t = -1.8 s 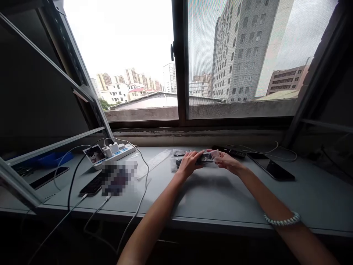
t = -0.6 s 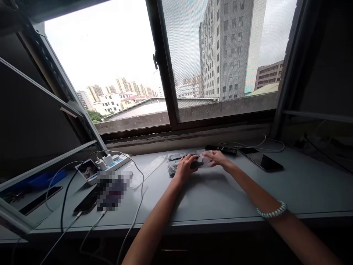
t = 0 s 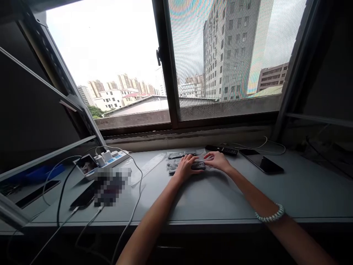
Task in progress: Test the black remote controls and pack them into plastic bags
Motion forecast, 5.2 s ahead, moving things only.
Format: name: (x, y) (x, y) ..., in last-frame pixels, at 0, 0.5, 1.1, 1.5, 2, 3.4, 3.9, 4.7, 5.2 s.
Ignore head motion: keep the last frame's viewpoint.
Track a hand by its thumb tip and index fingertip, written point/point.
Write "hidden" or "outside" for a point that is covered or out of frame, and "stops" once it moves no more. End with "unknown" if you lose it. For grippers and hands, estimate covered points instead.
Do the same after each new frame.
left hand: (203, 170)/(199, 159) (197, 164)/(193, 155) (195, 163)/(191, 158) (191, 165)/(190, 161) (202, 172)/(197, 164) (200, 166)/(194, 157) (201, 169)/(197, 159) (206, 173)/(194, 157) (206, 172)/(193, 157)
right hand: (204, 163)/(204, 160) (219, 154)/(218, 149) (217, 158)/(220, 151) (209, 152)/(209, 155) (201, 167)/(203, 165) (200, 160)/(199, 157) (203, 158)/(202, 157) (199, 160)/(199, 160) (198, 159)/(199, 162)

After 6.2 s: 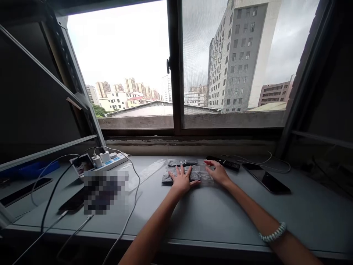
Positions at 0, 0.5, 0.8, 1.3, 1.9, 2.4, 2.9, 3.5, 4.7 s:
black remote control: (223, 163) (223, 163) (223, 163) (223, 163) (221, 164) (221, 164) (216, 161) (205, 158) (206, 152)
clear plastic bag: (149, 170) (149, 170) (149, 170) (149, 170) (148, 174) (149, 171) (177, 172) (177, 167) (175, 166)
left hand: (202, 180)/(190, 166) (202, 180)/(194, 167) (204, 180)/(196, 168) (201, 177)/(194, 165) (160, 171)/(160, 166) (157, 165)/(159, 159) (189, 172)/(193, 173) (186, 169)/(192, 171) (191, 168)/(194, 169)
right hand: (206, 167)/(203, 162) (205, 170)/(202, 165) (207, 167)/(205, 164) (223, 165)/(224, 159) (226, 165)/(228, 165) (221, 169)/(225, 165) (220, 163)/(217, 157) (209, 162)/(206, 156) (215, 160)/(205, 160)

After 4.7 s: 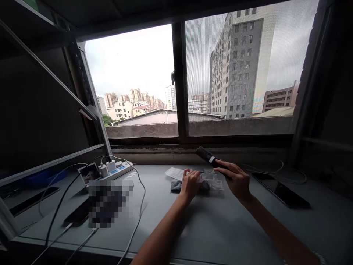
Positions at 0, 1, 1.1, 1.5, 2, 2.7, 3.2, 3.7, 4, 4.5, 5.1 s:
black remote control: (214, 161) (218, 159) (220, 161) (222, 166) (215, 166) (222, 168) (218, 174) (209, 182) (207, 182) (203, 181) (209, 171)
clear plastic bag: (183, 175) (180, 175) (180, 175) (178, 180) (175, 182) (178, 182) (178, 185) (176, 188) (176, 187) (179, 183) (196, 177)
left hand: (198, 177)/(201, 178) (192, 176)/(197, 178) (192, 176)/(196, 179) (193, 177)/(195, 174) (193, 177)/(195, 177) (196, 179)/(198, 171) (202, 183)/(201, 178) (205, 187)/(202, 180) (205, 185)/(202, 179) (205, 184)/(202, 176) (202, 180)/(196, 176)
right hand: (224, 170)/(214, 170) (225, 166)/(224, 158) (226, 163)/(232, 154) (233, 160)/(234, 159) (220, 173)/(211, 175) (241, 159)/(238, 163) (232, 159)/(232, 165) (212, 176)/(216, 175) (214, 172)/(210, 177) (210, 177)/(206, 170) (225, 162)/(215, 160)

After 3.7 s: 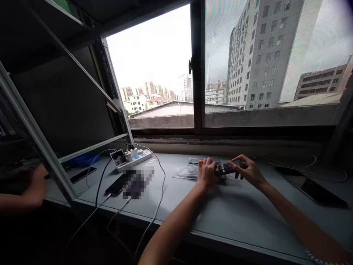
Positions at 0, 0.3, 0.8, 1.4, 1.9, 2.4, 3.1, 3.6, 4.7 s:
black remote control: (225, 169) (223, 169) (219, 169) (225, 160) (223, 160) (220, 166) (212, 174) (208, 178) (209, 183)
clear plastic bag: (193, 172) (193, 171) (194, 168) (210, 164) (215, 163) (220, 166) (218, 172) (215, 175) (213, 182)
left hand: (220, 174)/(217, 168) (220, 173)/(217, 167) (221, 172)/(217, 164) (217, 168)/(211, 164) (216, 169)/(214, 160) (221, 172)/(222, 159) (226, 179)/(229, 164) (230, 180)/(229, 170) (244, 187)/(238, 186)
right hand: (229, 164)/(233, 164) (231, 161)/(226, 165) (227, 165)/(222, 158) (243, 152)/(232, 150) (242, 152)/(232, 152) (233, 164)/(227, 157) (227, 168)/(224, 165) (226, 172)/(223, 167) (239, 160)/(237, 158)

